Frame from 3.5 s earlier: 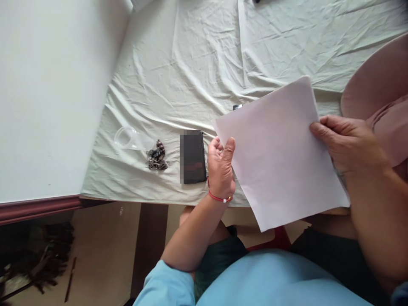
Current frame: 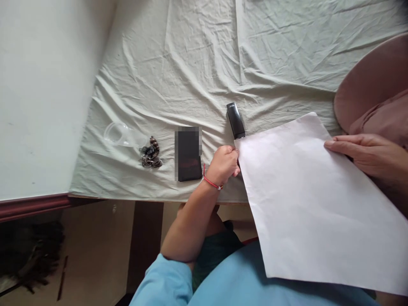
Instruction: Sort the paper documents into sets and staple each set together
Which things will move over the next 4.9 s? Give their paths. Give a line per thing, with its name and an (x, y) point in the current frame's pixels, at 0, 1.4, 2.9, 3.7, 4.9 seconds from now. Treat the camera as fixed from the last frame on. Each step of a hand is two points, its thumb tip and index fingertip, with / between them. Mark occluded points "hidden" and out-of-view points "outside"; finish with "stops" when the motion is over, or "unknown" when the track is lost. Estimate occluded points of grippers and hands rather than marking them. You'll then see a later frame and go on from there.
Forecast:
stack of white paper documents: (312, 204) (291, 191) (286, 149) (287, 124) hidden
black stapler: (236, 121) (234, 120) (240, 113) stops
left hand: (239, 152)/(239, 159) (241, 146)/(239, 157) (235, 126)/(229, 141) unknown
right hand: (319, 147)/(322, 155) (254, 141)/(233, 137) (309, 119)/(299, 116) (327, 111)/(323, 103) unknown

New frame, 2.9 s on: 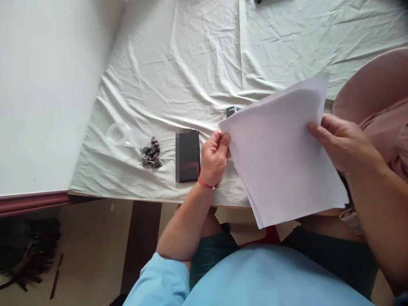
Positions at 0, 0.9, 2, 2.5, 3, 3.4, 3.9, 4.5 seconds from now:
stack of white paper documents: (284, 155) (285, 130) hidden (289, 143) (282, 151) (285, 162) (286, 160) (279, 164)
right hand: (306, 126)/(298, 122) (324, 120)/(320, 111) unknown

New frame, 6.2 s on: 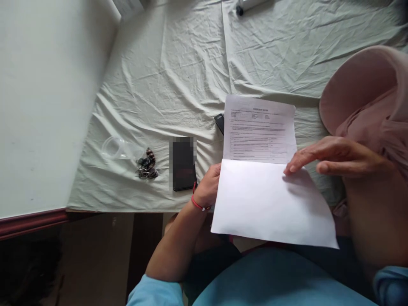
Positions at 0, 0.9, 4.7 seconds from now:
stack of white paper documents: (265, 168) (268, 157) (260, 158)
right hand: (310, 171)/(290, 170) (299, 123)/(314, 113) (288, 172)/(272, 165)

